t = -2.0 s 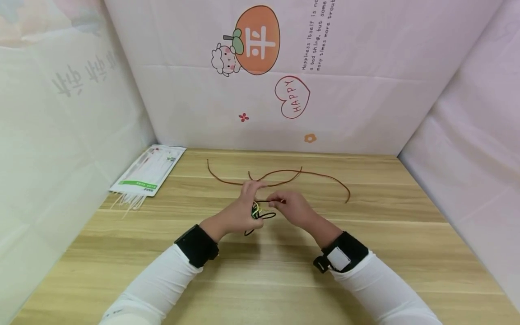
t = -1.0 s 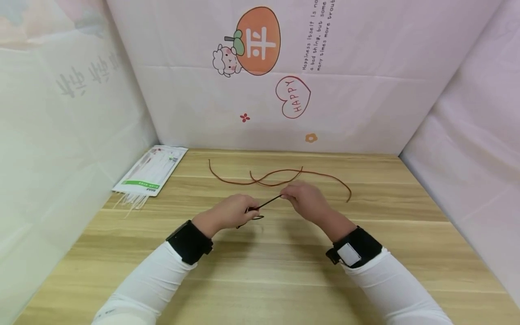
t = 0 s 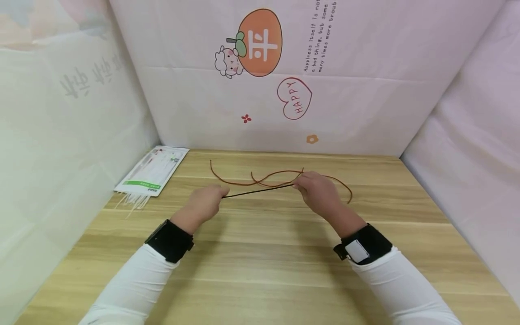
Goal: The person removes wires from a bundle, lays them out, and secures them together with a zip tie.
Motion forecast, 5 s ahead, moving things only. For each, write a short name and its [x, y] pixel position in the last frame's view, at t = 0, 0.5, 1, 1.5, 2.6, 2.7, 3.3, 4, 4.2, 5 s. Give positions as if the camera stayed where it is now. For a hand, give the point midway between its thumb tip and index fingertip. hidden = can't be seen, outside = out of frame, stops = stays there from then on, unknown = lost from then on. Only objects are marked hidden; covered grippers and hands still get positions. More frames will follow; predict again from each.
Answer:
black wire: [250, 192] [245, 192] [248, 192] [251, 190] [256, 191] [256, 190] [264, 192] [269, 192] [271, 192] [274, 202]
yellow wire: hidden hidden hidden hidden hidden hidden hidden [181, 215] [177, 216] [165, 218]
green wire: hidden hidden hidden hidden hidden hidden hidden [178, 217] [173, 217] [164, 219]
left hand: [224, 201] [212, 201] [214, 201] [214, 205] [191, 203] unknown
right hand: [299, 186] [303, 187] [309, 185] [316, 181] [344, 182] [343, 182] [361, 183] [369, 183] [373, 183] [384, 185]

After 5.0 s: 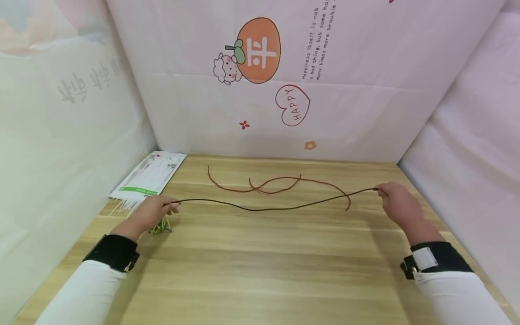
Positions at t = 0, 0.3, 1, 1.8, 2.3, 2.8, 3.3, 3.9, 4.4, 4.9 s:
black wire: [272, 209] [283, 190] [287, 184] [281, 180] [283, 177] [281, 189] stops
yellow wire: [162, 227] [162, 227] [162, 227] [162, 227] [162, 227] [162, 227] [162, 227] [176, 221] [185, 220] [233, 210]
green wire: [159, 227] [159, 227] [159, 227] [159, 227] [159, 227] [159, 227] [159, 227] [175, 221] [183, 220] [233, 210]
left hand: [184, 206] [190, 189] [201, 186] [202, 188] [206, 186] [185, 188] [168, 218] [187, 223] [194, 222] [244, 212]
right hand: [382, 192] [383, 194] [374, 195] [363, 200] [363, 196] [358, 191] [345, 208] [337, 211] [335, 212] [305, 210]

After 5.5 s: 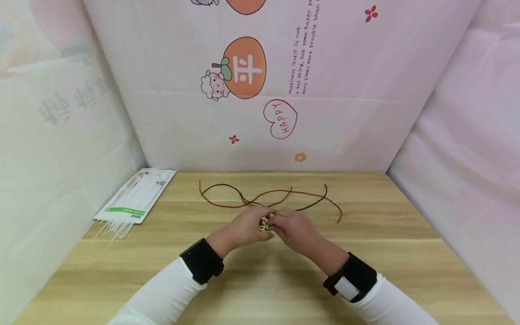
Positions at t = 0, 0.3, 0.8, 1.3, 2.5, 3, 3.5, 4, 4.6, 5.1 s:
yellow wire: [264, 224] [259, 218] [261, 224] [265, 219] [270, 235] [267, 237] [265, 233] [267, 237] [267, 232] [266, 229]
green wire: [264, 224] [259, 217] [259, 223] [258, 224] [248, 236] [246, 246] [245, 234] [236, 255] [248, 241] [238, 243]
left hand: [282, 226] [278, 221] [272, 230] [271, 229] [262, 245] [261, 248] [260, 239] [256, 248] [246, 243] [252, 244]
right hand: [274, 227] [275, 224] [277, 224] [283, 216] [301, 228] [293, 232] [295, 226] [302, 223] stops

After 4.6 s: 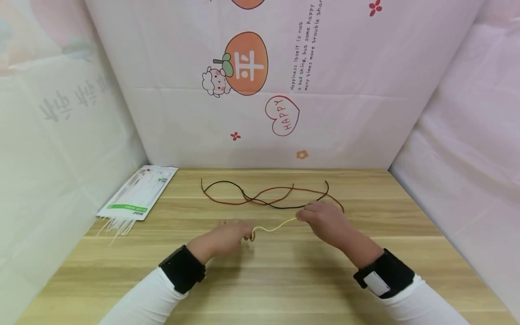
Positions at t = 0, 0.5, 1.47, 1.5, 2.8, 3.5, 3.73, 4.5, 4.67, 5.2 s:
yellow wire: [269, 230] [269, 227] [266, 221] [266, 220] [261, 223] [264, 221] [255, 222] [243, 226] [240, 222] [233, 221]
green wire: [250, 238] [240, 241] [220, 245] [218, 248] hidden hidden hidden hidden hidden hidden
left hand: [248, 240] [254, 241] [243, 234] [242, 236] [228, 228] [237, 233] [226, 226] unknown
right hand: [305, 219] [306, 218] [317, 215] [316, 215] [324, 210] [323, 209] [317, 211] [310, 214] [307, 214] [295, 216]

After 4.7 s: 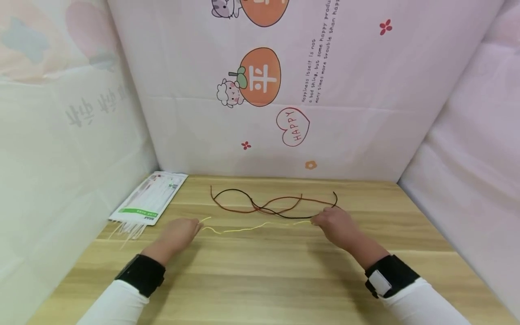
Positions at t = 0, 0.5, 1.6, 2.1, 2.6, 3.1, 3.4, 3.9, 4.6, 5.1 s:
yellow wire: [250, 228] [242, 228] [275, 220] [274, 224] [271, 215] [276, 215] [274, 213] [271, 210] [272, 211] [277, 212]
left hand: [203, 229] [192, 226] [253, 222] [245, 233] [242, 221] [241, 221] [240, 219] [232, 207] [225, 210] [232, 215]
right hand: [318, 223] [305, 225] [334, 222] [344, 219] [350, 214] [350, 215] [343, 218] [341, 218] [346, 214] [351, 212]

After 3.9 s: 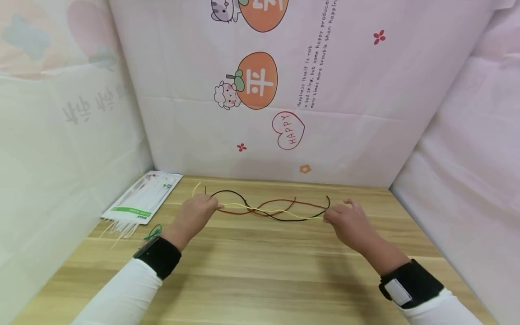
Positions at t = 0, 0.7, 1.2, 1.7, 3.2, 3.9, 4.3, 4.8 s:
yellow wire: [262, 211] [270, 208] [280, 203] [279, 202] [276, 196] [276, 209] stops
green wire: [154, 233] [154, 233] [154, 233] [154, 233] [154, 233] hidden hidden [165, 232]
left hand: [224, 207] [217, 210] [225, 216] [218, 211] [229, 205] [201, 203] [176, 225] [173, 234]
right hand: [331, 222] [337, 218] [342, 217] [344, 222] [325, 215] [327, 211] [320, 221] [319, 229]

